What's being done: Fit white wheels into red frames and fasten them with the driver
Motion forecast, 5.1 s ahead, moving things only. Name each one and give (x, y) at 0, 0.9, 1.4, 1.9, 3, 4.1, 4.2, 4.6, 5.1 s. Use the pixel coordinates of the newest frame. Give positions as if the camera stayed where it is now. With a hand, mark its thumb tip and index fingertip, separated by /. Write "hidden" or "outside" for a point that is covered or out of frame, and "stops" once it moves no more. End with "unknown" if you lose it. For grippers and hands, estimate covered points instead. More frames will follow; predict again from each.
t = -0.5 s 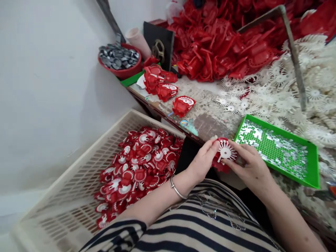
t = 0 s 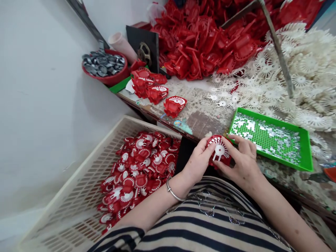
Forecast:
red plastic frame: (218, 152) (220, 154) (222, 155) (224, 158) (233, 162) (233, 162) (232, 161) (231, 160) (240, 154)
white spoked wheel: (219, 149) (221, 151) (223, 151) (225, 156) (233, 158) (233, 159) (232, 158) (231, 157) (240, 151)
orange electric screwdriver: (331, 173) (331, 173) (331, 173) outside outside (330, 102) (328, 101) (326, 101) outside
left hand: (219, 142)/(219, 139) (224, 147)/(220, 140) (222, 147)/(219, 141) (228, 151)/(224, 146) (237, 154)/(232, 151) (236, 155)/(234, 151) (236, 154)/(233, 151) (234, 153)/(231, 150) (243, 146)/(240, 143)

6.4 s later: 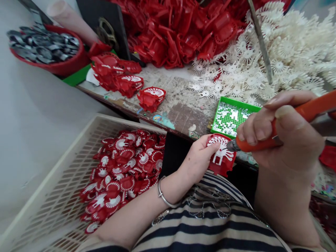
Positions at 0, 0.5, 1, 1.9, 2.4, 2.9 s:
red plastic frame: (221, 154) (221, 156) (222, 162) (222, 162) (217, 154) (224, 156)
white spoked wheel: (221, 149) (221, 152) (222, 158) (222, 158) (218, 150) (224, 152)
orange electric screwdriver: (295, 122) (283, 125) (272, 133) (285, 139) hidden hidden
left hand: (225, 142)/(225, 142) (225, 145)/(225, 146) (224, 153)/(225, 151) (225, 151)/(225, 149) (220, 143)/(217, 141) (228, 146)/(223, 142)
right hand: (258, 107)/(277, 109) (255, 112)/(264, 113) (248, 123)/(258, 126) (262, 127)/(276, 127) unknown

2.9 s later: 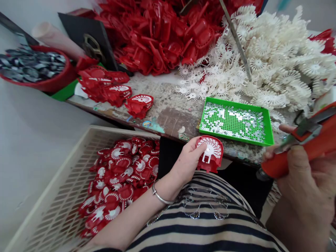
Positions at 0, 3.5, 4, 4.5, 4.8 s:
red plastic frame: (209, 154) (209, 162) (211, 159) (209, 155) (206, 158)
white spoked wheel: (209, 150) (209, 158) (211, 155) (209, 152) (206, 155)
left hand: (211, 143)/(209, 141) (210, 152)/(210, 148) (212, 149)/(210, 145) (209, 146)/(208, 142) (206, 150)/(206, 145)

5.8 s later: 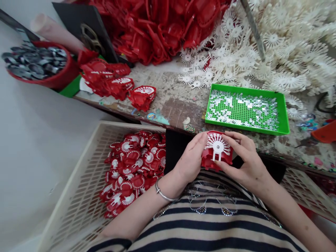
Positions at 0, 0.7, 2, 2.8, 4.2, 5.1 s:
left hand: (210, 133)/(216, 135) (215, 140)/(216, 134) stops
right hand: (218, 159)/(220, 137) (216, 158)/(221, 135) (236, 141)/(234, 141) (218, 148)/(217, 148) (221, 148)/(216, 146) (218, 145)/(217, 147)

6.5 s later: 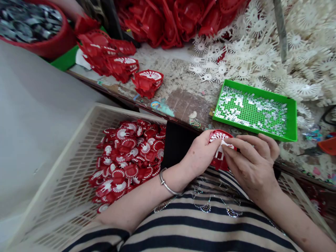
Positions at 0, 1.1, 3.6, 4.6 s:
red plastic frame: (221, 149) (220, 143) (236, 157) (235, 159)
white spoked wheel: (221, 143) (221, 136) (237, 152) (236, 154)
left hand: (224, 139)/(226, 137) (224, 134)/(224, 128) (244, 150)/(239, 143) (243, 151)/(239, 143)
right hand: (225, 150)/(222, 147) (228, 150)/(223, 140) unknown

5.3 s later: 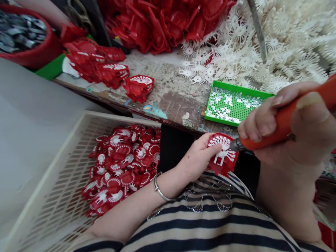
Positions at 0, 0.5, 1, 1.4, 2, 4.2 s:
red plastic frame: (223, 153) (223, 154) (222, 154) (222, 154) (222, 155) (231, 161)
white spoked wheel: (223, 149) (222, 150) (222, 150) (222, 150) (222, 150) (231, 156)
orange electric screwdriver: (290, 118) (280, 115) (274, 118) (273, 121) (266, 123) (293, 116)
left hand: (226, 144)/(224, 140) (223, 144)/(223, 141) (223, 146)/(224, 142) (223, 145)/(223, 142) (223, 145)/(223, 143) (232, 150)/(235, 147)

